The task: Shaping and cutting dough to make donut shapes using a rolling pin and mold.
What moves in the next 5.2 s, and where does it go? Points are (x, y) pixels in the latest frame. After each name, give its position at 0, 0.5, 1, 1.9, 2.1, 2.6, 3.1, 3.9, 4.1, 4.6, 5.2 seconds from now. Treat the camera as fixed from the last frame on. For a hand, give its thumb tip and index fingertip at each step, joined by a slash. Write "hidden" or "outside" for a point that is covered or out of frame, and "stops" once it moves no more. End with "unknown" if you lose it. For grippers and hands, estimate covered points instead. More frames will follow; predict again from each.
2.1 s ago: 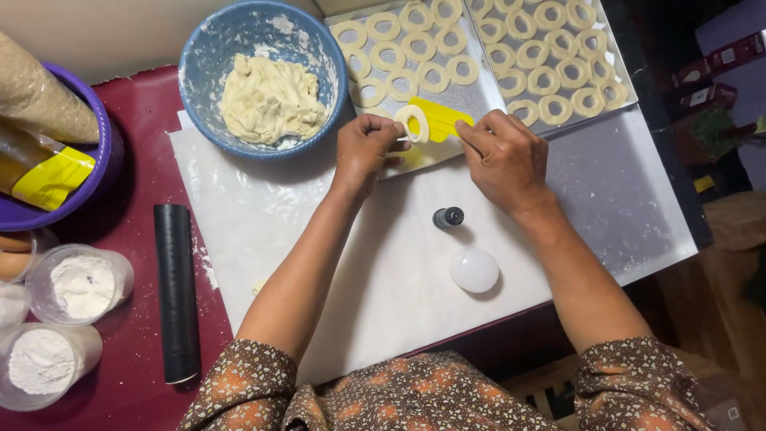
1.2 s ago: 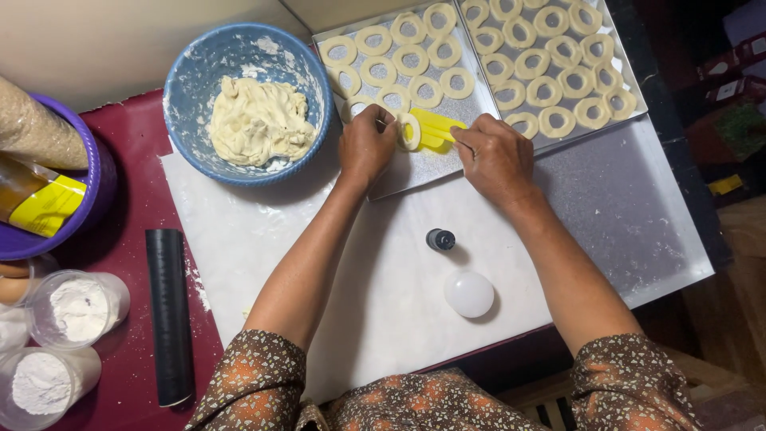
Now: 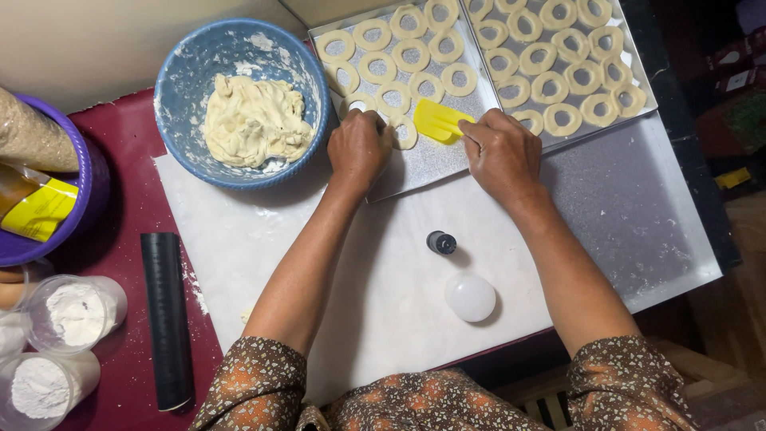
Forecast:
yellow spatula: (450, 125) (451, 125) (446, 121) (443, 133) (430, 137) (450, 143) (476, 137) (327, 302) (337, 292) (223, 358) (223, 358)
small piece of dough: hidden hidden hidden hidden hidden hidden (261, 317) (260, 309) (240, 317) (266, 324) (230, 162)
left hand: (392, 130)/(380, 131) (387, 127)/(379, 123) (386, 129)/(379, 125) (382, 135)/(382, 129) (379, 138)/(387, 124) (380, 149)/(382, 141) (374, 224)/(378, 207) (277, 318)/(269, 299) (247, 317)/(243, 303) (288, 303)/(287, 276) (246, 199)/(218, 165)
right hand: (467, 139)/(463, 127) (468, 142)/(465, 127) (459, 137)/(453, 123) (459, 148)/(455, 133) (447, 146)/(442, 134) (472, 154)/(467, 142) (494, 152)/(498, 115) (378, 292)/(369, 261) (379, 287)/(376, 258) (285, 341)/(266, 302) (273, 166)/(245, 131)

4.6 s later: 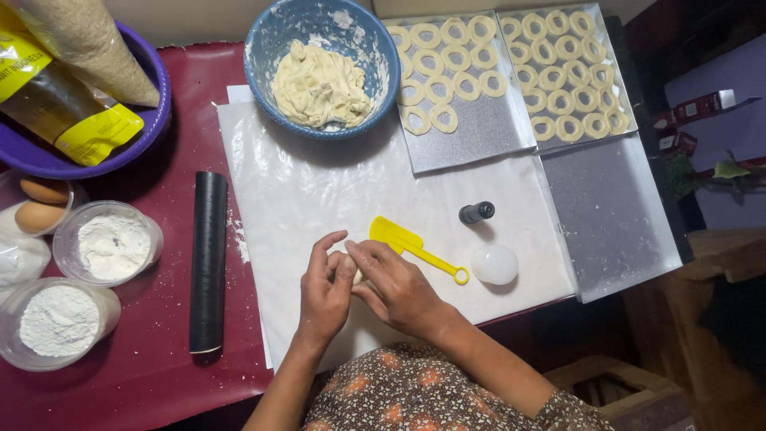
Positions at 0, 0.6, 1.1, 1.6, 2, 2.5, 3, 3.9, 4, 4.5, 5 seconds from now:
small piece of dough: (351, 263) (351, 108) (349, 91) (347, 78) (344, 41) (353, 211) (312, 247) hidden hidden hidden hidden
left hand: (351, 258)/(345, 236) (332, 153)/(316, 117) (336, 142)/(324, 105) (331, 141)/(318, 100) (339, 146)/(319, 100) (368, 196)/(372, 190) (299, 225)/(321, 225) (330, 254)/(351, 216) (327, 255)/(346, 218) (335, 251)/(369, 223) (354, 255)/(383, 231)
right hand: (356, 287)/(350, 244) (370, 125)/(353, 90) (331, 93)/(341, 92) (338, 91)/(342, 90) (341, 59)/(335, 49) (374, 214)/(364, 196) (394, 237)/(390, 229) (316, 284)/(330, 219) (331, 287)/(339, 224) (347, 254)/(349, 209) (361, 219)/(365, 188)

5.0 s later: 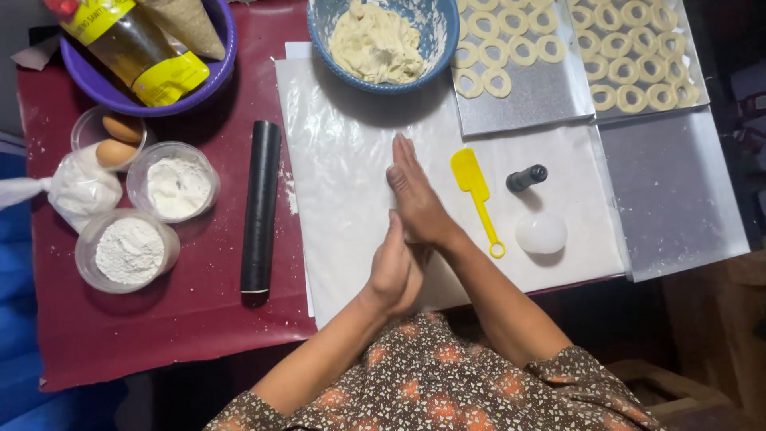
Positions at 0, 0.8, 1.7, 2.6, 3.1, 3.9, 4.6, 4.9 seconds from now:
small piece of dough: hidden hidden (373, 236) (394, 229) (383, 234) (393, 235) stops
left hand: (387, 204)/(414, 187) (386, 212)/(410, 191) (328, 185)/(353, 169) (381, 223)/(397, 229) (364, 216)/(376, 221) (380, 221)/(388, 229) (360, 214)/(373, 223) (371, 213)/(380, 227)
right hand: (396, 169)/(399, 143) (365, 205)/(375, 158) (367, 252)/(371, 202) (412, 218)/(398, 216) (391, 250)/(391, 245) (407, 219)/(401, 227) (400, 242)/(399, 231) (398, 223)/(389, 230)

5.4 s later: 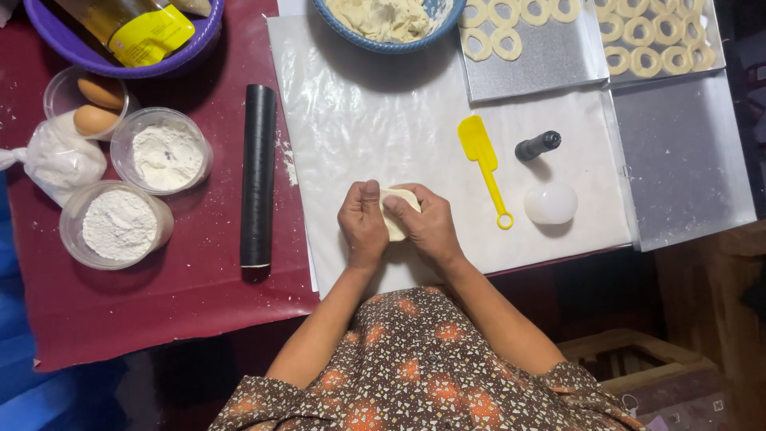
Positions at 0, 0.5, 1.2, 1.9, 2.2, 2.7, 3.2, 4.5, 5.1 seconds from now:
small piece of dough: (396, 212) (404, 219) (396, 196) (407, 196) (398, 201) (385, 197) (393, 208) (390, 192) (381, 182)
left hand: (372, 185)/(381, 203) (383, 190)/(387, 211) (355, 189)/(377, 192) (388, 212)/(384, 186) (385, 210)/(391, 209) (377, 181)/(383, 184) (378, 186)/(381, 190) (383, 169)/(370, 166) (366, 154)/(356, 160)
right hand: (394, 197)/(390, 192) (402, 189)/(397, 192) (411, 189)/(411, 183) (422, 189)/(418, 182) (417, 192)/(412, 185) (398, 207)/(393, 191) (400, 187)/(393, 196) (399, 175)/(408, 179) (401, 174)/(408, 175)

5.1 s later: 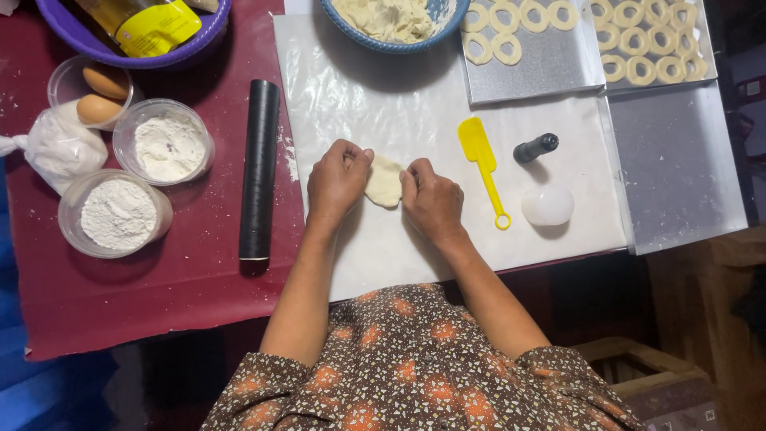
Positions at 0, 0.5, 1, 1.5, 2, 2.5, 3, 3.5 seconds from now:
black rolling pin: (259, 170) (259, 170) (254, 162) (317, 163) (375, 165) (372, 191) (374, 216) (376, 230)
left hand: (370, 152)/(360, 157) (384, 203)/(374, 182) (303, 192)/(269, 163) (309, 206)/(284, 176) (367, 162)/(350, 143) (355, 198)/(330, 162) (365, 250)/(343, 211) (358, 253)/(351, 218)
right hand: (405, 174)/(411, 175) (411, 175)/(417, 180) (414, 196)/(422, 174) (430, 179)/(430, 172) (397, 122)/(410, 135) (402, 173)/(414, 153) (406, 225)/(430, 182) (413, 267)/(433, 225)

